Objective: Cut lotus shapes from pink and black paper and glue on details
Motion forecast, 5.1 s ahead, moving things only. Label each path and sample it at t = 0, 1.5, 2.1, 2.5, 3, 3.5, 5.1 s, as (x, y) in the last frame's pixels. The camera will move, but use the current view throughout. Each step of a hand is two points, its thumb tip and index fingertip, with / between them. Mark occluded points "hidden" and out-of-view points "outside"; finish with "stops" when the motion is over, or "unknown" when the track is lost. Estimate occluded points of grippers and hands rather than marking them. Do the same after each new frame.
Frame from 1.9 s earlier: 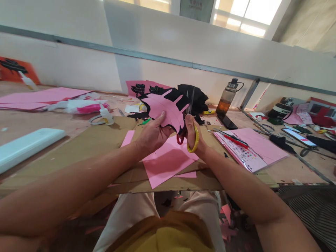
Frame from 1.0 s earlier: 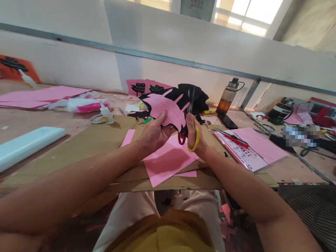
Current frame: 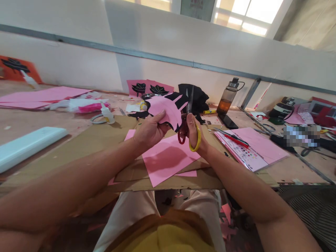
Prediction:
pink and black lotus cutout: (166, 109) (165, 107) (165, 107) (165, 107) (165, 107) (165, 107) (154, 106)
left hand: (164, 110)/(167, 107) (162, 109)/(168, 109) (164, 109)/(167, 112) (164, 109)/(167, 112) (164, 109)/(168, 112) (165, 109)/(166, 113) (155, 106)/(153, 101)
right hand: (189, 109)/(183, 125) (188, 109)/(185, 127) (188, 108)/(184, 126) (188, 109)/(185, 126) (187, 109)/(185, 125) (187, 109)/(185, 126) (183, 124)/(184, 117)

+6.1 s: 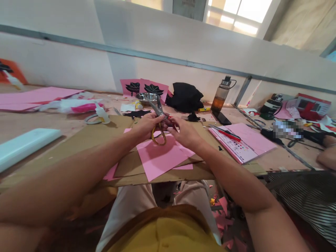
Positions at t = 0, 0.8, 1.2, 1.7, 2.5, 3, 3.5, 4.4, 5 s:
scissors with red and yellow handles: (161, 118) (172, 125) (172, 127) (173, 130) (174, 131) (174, 130) (156, 120) (148, 119) (147, 119)
red utility knife: (227, 134) (211, 125) (193, 126) (190, 122) (193, 127) (197, 117) (197, 120) (182, 122) (186, 118)
left hand: (167, 117)/(169, 117) (174, 124)/(173, 127) (175, 126)/(174, 131) (177, 127)/(174, 132) (180, 130)/(173, 136) (181, 127)/(172, 136) (164, 100)/(158, 124) (167, 116)/(150, 127) (168, 120)/(150, 127)
right hand: (169, 128)/(165, 121) (216, 130)/(216, 123) (203, 128)/(191, 119) (209, 126)/(193, 122) (210, 129)/(197, 123) (210, 125)/(201, 116) (200, 127)/(197, 114) (195, 131)/(187, 117) (193, 130)/(186, 117)

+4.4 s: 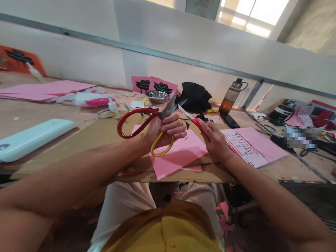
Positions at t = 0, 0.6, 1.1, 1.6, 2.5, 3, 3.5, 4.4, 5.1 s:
scissors with red and yellow handles: (160, 117) (160, 117) (171, 122) (172, 127) (173, 126) (173, 125) (169, 122) (158, 115) (158, 116)
red utility knife: (197, 122) (201, 119) (216, 113) (201, 132) (204, 126) (207, 122) (210, 118) (192, 125) (192, 125)
left hand: (179, 116)/(161, 125) (179, 119)/(161, 125) (180, 106)/(167, 121) (181, 120)/(168, 129) stops
right hand: (204, 132)/(198, 117) (202, 132)/(197, 117) (217, 122)/(214, 114) (205, 135)/(199, 126) (206, 134)/(200, 125) unknown

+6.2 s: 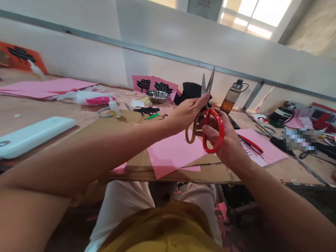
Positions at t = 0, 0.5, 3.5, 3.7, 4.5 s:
pink and black lotus cutout: (179, 126) (179, 126) (185, 122) (184, 122) hidden
scissors with red and yellow handles: (205, 110) (209, 107) (205, 119) (205, 119) hidden
right hand: (200, 126)/(204, 113) (202, 119)/(205, 103) (194, 125)/(198, 117) (192, 124)/(197, 116) unknown

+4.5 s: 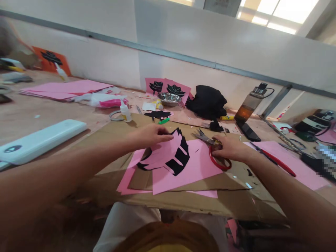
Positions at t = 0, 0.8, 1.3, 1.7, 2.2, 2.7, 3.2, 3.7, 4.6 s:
thin metal tweezers: (139, 110) (139, 110) (137, 108) (147, 105) (170, 97) (178, 107) (184, 113) (175, 103) (175, 105)

